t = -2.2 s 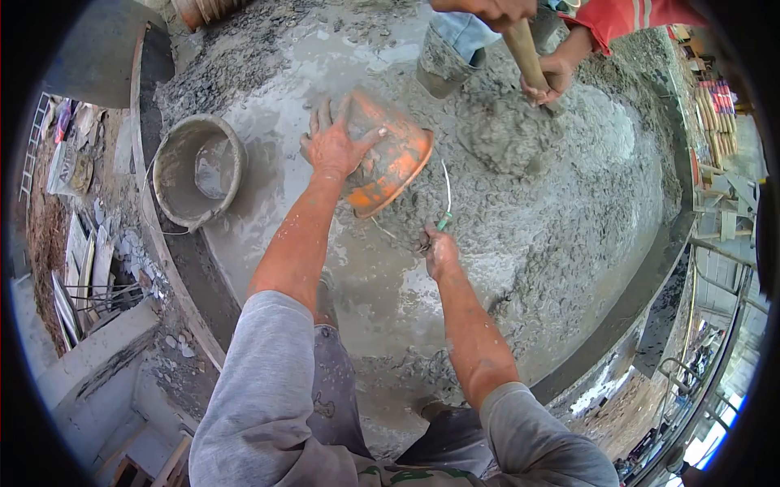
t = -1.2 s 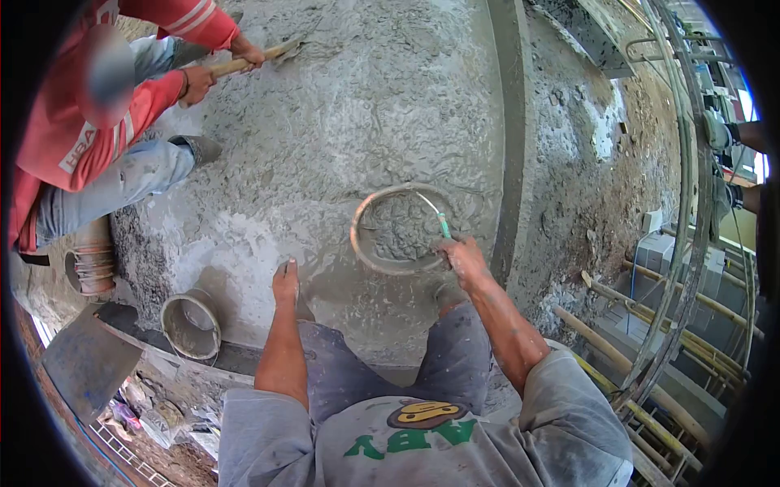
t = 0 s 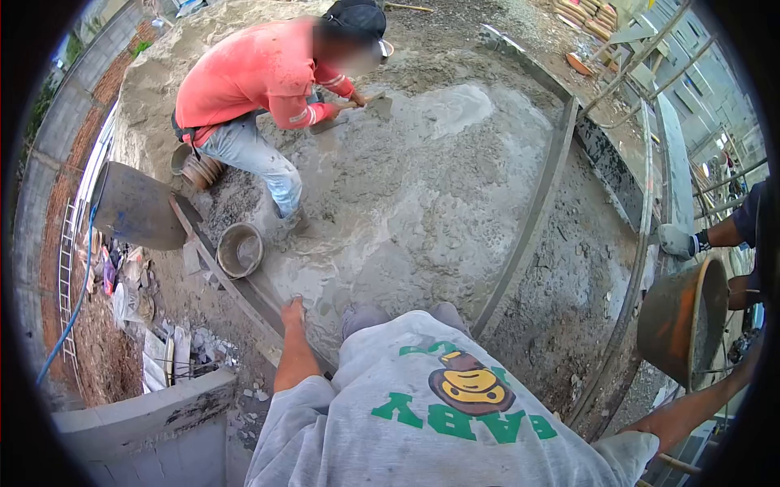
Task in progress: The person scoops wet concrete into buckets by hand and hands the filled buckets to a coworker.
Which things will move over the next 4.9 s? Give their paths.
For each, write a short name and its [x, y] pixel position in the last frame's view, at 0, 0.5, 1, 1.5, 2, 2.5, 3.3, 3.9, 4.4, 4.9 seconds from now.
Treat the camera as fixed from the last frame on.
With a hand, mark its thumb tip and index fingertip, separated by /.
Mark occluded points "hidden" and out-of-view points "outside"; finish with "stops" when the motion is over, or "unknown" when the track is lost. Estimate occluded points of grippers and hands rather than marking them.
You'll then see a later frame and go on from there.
left hand: [298, 296]/[301, 303] [272, 311]/[275, 317] [261, 287]/[264, 292] [277, 300]/[280, 305] [280, 300]/[284, 304] [279, 296]/[283, 302] [284, 283]/[287, 289] [275, 276]/[278, 281] [213, 196]/[235, 187] [271, 229]/[274, 229]

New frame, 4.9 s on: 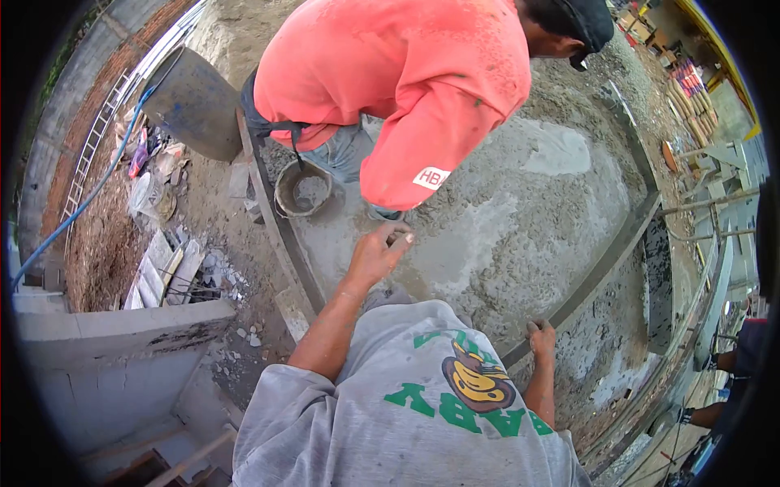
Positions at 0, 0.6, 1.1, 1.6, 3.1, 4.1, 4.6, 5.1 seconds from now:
grey cement-coated bucket: [305, 189] [305, 189] [305, 189] [306, 204] [406, 327] [413, 320] [417, 303] [407, 323]
left hand: [411, 239]/[407, 234] [298, 296]/[300, 300] [286, 222]/[283, 235] [292, 202]/[299, 207] [390, 325]/[391, 330] [402, 315]/[403, 323] [409, 312]/[411, 321] [399, 322]/[402, 331]
right hand: [531, 325]/[534, 322] [497, 291]/[498, 291] [514, 327]/[516, 331] [514, 318]/[515, 320] [586, 378]/[586, 376] [594, 314]/[593, 316] [597, 302]/[597, 300] [603, 281]/[603, 279]

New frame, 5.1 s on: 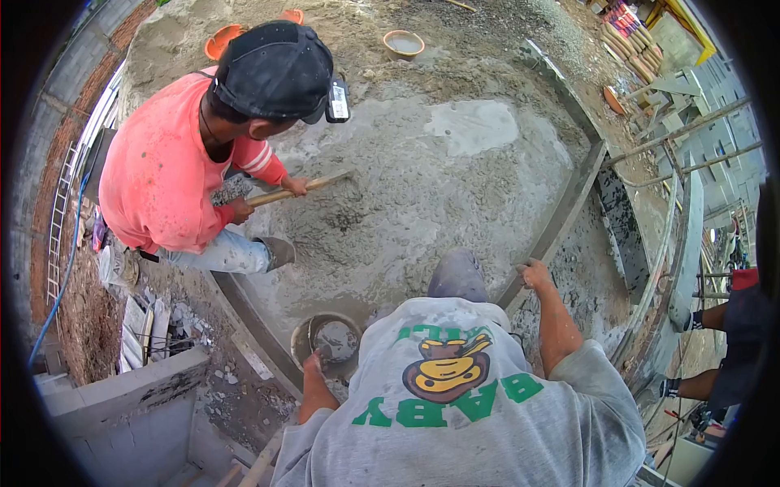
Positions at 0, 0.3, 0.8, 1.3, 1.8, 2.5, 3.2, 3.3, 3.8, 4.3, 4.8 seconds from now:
grey cement-coated bucket: [327, 345] [336, 342] [380, 303] [431, 257] [413, 238] [442, 55] [444, 106] [442, 110] [445, 173] [480, 207] [526, 180]
left hand: [316, 346]/[320, 354] [326, 352]/[329, 357] [365, 334]/[372, 338] [419, 280]/[425, 282] [413, 251]/[417, 260] [450, 59]/[456, 62] [435, 102]/[441, 102] [430, 127]/[437, 127] [474, 201]/[482, 196] [486, 195]/[491, 192] [541, 197]/[541, 194]
right hand: [519, 268]/[521, 265] [535, 242]/[533, 244] [547, 153]/[546, 155] [531, 116]/[532, 118] [473, 70]/[474, 73] [455, 85]/[458, 94] [451, 92]/[453, 95] [445, 94]/[448, 94] [431, 156]/[430, 152] [469, 182]/[471, 182] [430, 78]/[428, 78]

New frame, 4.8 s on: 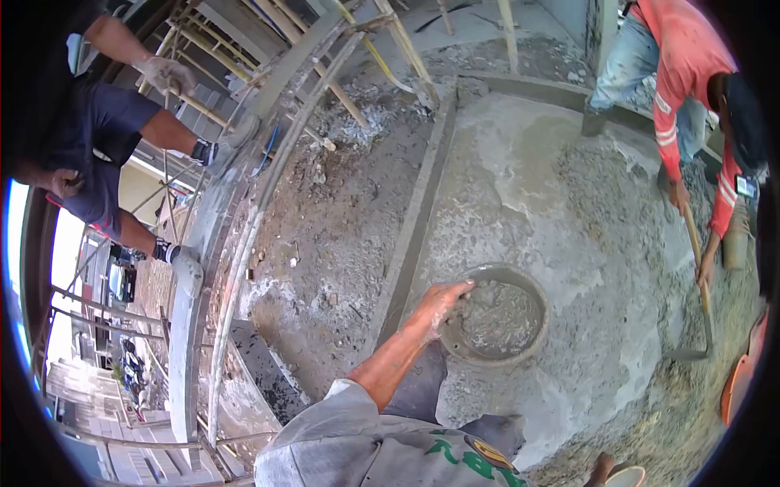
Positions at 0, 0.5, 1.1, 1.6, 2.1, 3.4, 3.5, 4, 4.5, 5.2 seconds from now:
grey cement-coated bucket: [494, 315] [249, 136] hidden hidden hidden hidden hidden hidden hidden hidden
left hand: [471, 283]/[468, 296] [162, 71]/[176, 85] [238, 58]/[244, 54] [578, 382]/[576, 369] [547, 380]/[541, 379] [525, 354]/[515, 352] [525, 364]/[515, 363] [629, 339]/[613, 332] [684, 243]/[668, 240] [739, 195]/[734, 180]
right hand: [604, 448]/[606, 447] [571, 382]/[571, 383] [533, 454]/[531, 454] outside outside [663, 437]/[661, 438] [695, 411]/[692, 410] [692, 416]/[689, 419] [717, 326]/[717, 330] [741, 220]/[748, 227]

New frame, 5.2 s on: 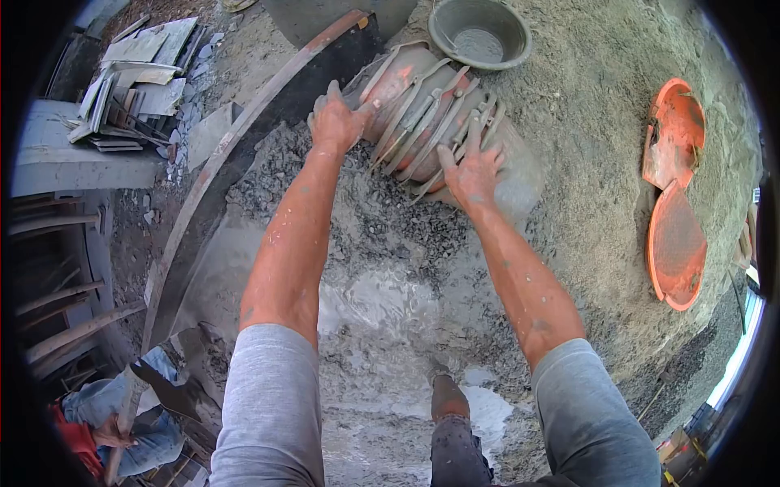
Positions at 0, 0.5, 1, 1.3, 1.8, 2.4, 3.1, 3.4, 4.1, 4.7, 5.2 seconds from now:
stack of nested buckets: [441, 128] [440, 233] [406, 436] [447, 425] [482, 440] stops
cement-coated bucket with orange patches: [388, 88] [360, 250] outside outside outside outside outside outside outside hidden hidden
left hand: [376, 102]/[332, 87] [393, 296]/[382, 289] outside outside outside outside outside outside outside unknown
right hand: [440, 150]/[481, 121] [467, 301]/[494, 279] outside outside/[459, 486] outside outside outside outside outside outside outside

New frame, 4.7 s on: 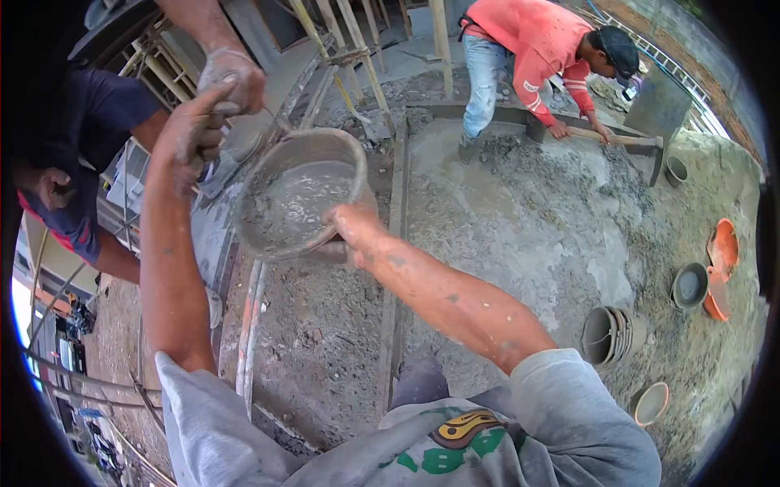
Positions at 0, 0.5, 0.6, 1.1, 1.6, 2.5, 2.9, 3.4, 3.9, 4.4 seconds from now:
stack of nested buckets: [613, 335] [613, 335] [613, 335] [608, 361] [613, 338] stops
grey bucket with wire handle: hidden hidden hidden [595, 351] [545, 383] [490, 360] [472, 325] [483, 324] [365, 245] [272, 117]
left hand: [226, 81]/[229, 107] [375, 228]/[369, 223] [453, 307]/[446, 297] [587, 355]/[578, 359] [500, 393]/[495, 403] [464, 347]/[448, 348] [467, 321]/[459, 328] [494, 311]/[486, 318] [319, 132]/[320, 156] [175, 76]/[179, 72]
right hand: [323, 216]/[323, 216] [472, 319]/[473, 318] [531, 369]/[529, 374] [600, 354]/[609, 352] [553, 377]/[569, 371] [503, 375]/[501, 391] [495, 330]/[495, 340] [495, 353]/[493, 358] [439, 279]/[447, 286] [347, 171]/[359, 164]

